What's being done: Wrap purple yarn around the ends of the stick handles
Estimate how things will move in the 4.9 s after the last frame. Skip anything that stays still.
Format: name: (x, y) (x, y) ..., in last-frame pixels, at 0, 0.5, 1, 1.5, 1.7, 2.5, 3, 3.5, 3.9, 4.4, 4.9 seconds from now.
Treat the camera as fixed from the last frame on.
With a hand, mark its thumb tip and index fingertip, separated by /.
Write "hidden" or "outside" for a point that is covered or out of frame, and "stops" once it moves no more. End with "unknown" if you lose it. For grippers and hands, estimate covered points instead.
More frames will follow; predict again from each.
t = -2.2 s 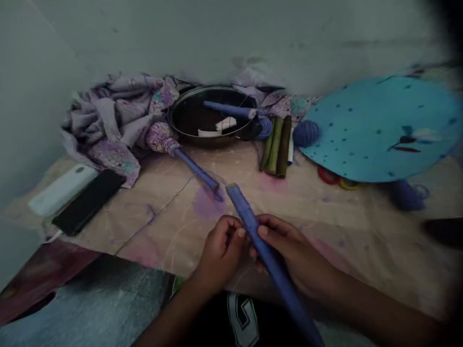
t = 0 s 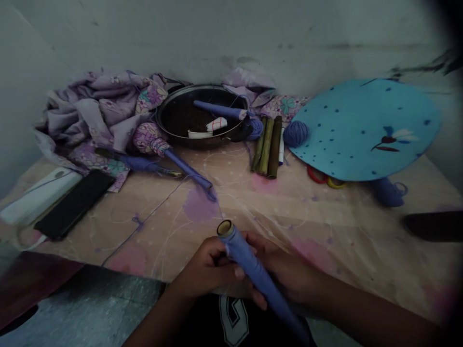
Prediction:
bamboo stick wrapped in purple yarn: (263, 282) (257, 271) (258, 273) (258, 272) (259, 272) (253, 271) (263, 272) (262, 272) (253, 277) (274, 257) (277, 252)
left hand: (247, 271)/(253, 259) (241, 256)/(246, 241) (242, 250)/(239, 244) (242, 248)/(234, 244) (241, 249)/(241, 239) (240, 251)/(244, 240) (241, 245)/(237, 247) (241, 245)/(235, 243) (240, 271)/(243, 270) (264, 231)/(258, 230) (259, 207)/(257, 209)
right hand: (239, 250)/(232, 246) (249, 245)/(241, 248) (248, 253)/(245, 250) (249, 253)/(243, 253) (250, 239)/(242, 260) (251, 244)/(238, 256) (249, 243)/(242, 253) (246, 254)/(243, 247) (259, 256)/(240, 264) (276, 242)/(262, 239) (262, 212)/(254, 219)

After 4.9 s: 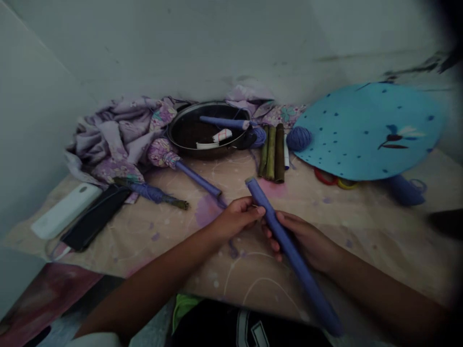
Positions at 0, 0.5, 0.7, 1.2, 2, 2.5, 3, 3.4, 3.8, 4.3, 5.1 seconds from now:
bamboo stick wrapped in purple yarn: (291, 252) (289, 245) (289, 245) (289, 244) (287, 241) (287, 239) (289, 239) (290, 240) (291, 246) (293, 246) (299, 252)
left hand: (269, 207)/(267, 210) (268, 210)/(265, 212) (266, 210)/(265, 209) (265, 207)/(262, 210) (262, 203)/(260, 208) (263, 205)/(262, 208) (263, 205)/(262, 207) (263, 205)/(260, 206) (265, 208)/(258, 211) (264, 207)/(255, 213) (258, 212)/(261, 218)
right hand: (272, 212)/(265, 221) (271, 210)/(265, 228) (274, 207)/(265, 224) (276, 207)/(265, 219) (272, 214)/(267, 217) (273, 216)/(269, 218) (277, 210)/(272, 218) (278, 202)/(266, 216) (275, 209)/(266, 218) (274, 208)/(267, 218) (284, 211)/(274, 221)

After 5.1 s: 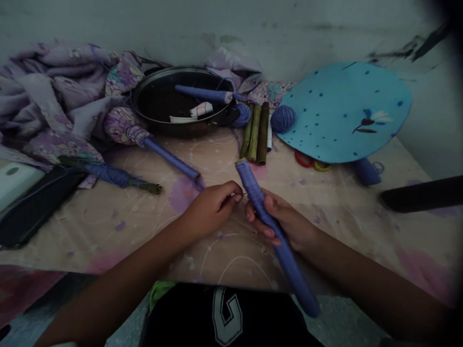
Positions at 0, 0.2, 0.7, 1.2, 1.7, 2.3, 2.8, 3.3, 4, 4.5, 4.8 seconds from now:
bamboo stick wrapped in purple yarn: (276, 235) (271, 233) (279, 233) (282, 236) (269, 238) (262, 238) (268, 236) (272, 236) (264, 233) (267, 234) (279, 238)
left hand: (238, 196)/(241, 203) (232, 197)/(238, 192) (226, 197)/(233, 191) unknown
right hand: (263, 195)/(254, 205) (265, 197)/(252, 206) (268, 197)/(262, 202) (273, 192)/(258, 199) (259, 201)/(253, 196) (255, 202)/(247, 203) (257, 198)/(250, 206) (256, 197)/(248, 207) (260, 201)/(246, 203) (265, 209)/(248, 202) (261, 200)/(249, 215)

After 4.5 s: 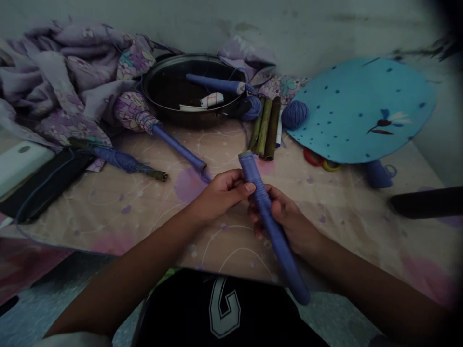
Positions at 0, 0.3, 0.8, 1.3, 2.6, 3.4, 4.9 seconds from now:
bamboo stick wrapped in purple yarn: (273, 227) (285, 232) (280, 234) (281, 231) (273, 228) (274, 231) (274, 226)
right hand: (273, 201)/(255, 195) (268, 194)/(255, 207) (269, 198)/(256, 208) (269, 201)/(257, 207) (272, 203)/(256, 213) (268, 202)/(257, 206) (273, 199)/(260, 210)

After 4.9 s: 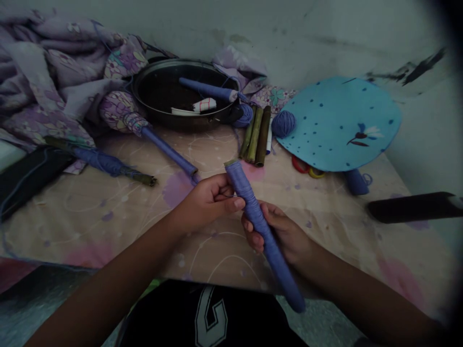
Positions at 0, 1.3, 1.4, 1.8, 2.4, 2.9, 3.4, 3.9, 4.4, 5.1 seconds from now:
bamboo stick wrapped in purple yarn: (263, 233) (265, 235) (267, 237) (263, 232) (267, 240) (260, 241) (260, 240) (261, 239) (267, 243) (267, 245)
left hand: (249, 200)/(246, 192) (244, 189)/(233, 192) (245, 189)/(236, 190) (243, 196)/(241, 193) (244, 210)/(246, 204) (245, 202)/(242, 199) (245, 198)/(242, 197) (245, 199)/(246, 195) (244, 201)/(243, 200) (246, 204)/(246, 200)
right hand: (262, 207)/(250, 217) (260, 204)/(250, 207) (261, 204)/(251, 210) (269, 211)/(249, 207) (261, 221)/(244, 213) (263, 221)/(249, 222) (259, 223)/(247, 217) (264, 212)/(243, 221) (264, 214)/(246, 232) (264, 217)/(245, 235)

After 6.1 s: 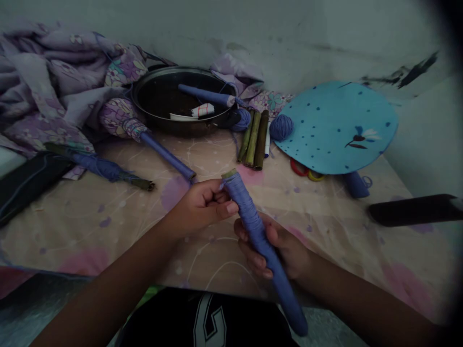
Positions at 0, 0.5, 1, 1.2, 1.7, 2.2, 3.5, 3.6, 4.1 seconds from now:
bamboo stick wrapped in purple yarn: (264, 249) (260, 248) (263, 251) (261, 254) (257, 252) (257, 250) (252, 251) (253, 253) (264, 257)
left hand: (242, 208)/(239, 201) (243, 207)/(240, 202) (245, 206)/(245, 197) (244, 203)/(250, 196) (243, 206)/(246, 199) (242, 210)/(244, 202) (243, 206)/(247, 202) (244, 209)/(242, 203) (246, 204)/(242, 205)
right hand: (273, 227)/(247, 239) (262, 220)/(241, 234) (260, 220)/(244, 235) (261, 221)/(244, 233) (259, 222)/(241, 232) (260, 233)/(246, 232) (258, 226)/(239, 233) (260, 232)/(241, 231) (264, 215)/(242, 228)

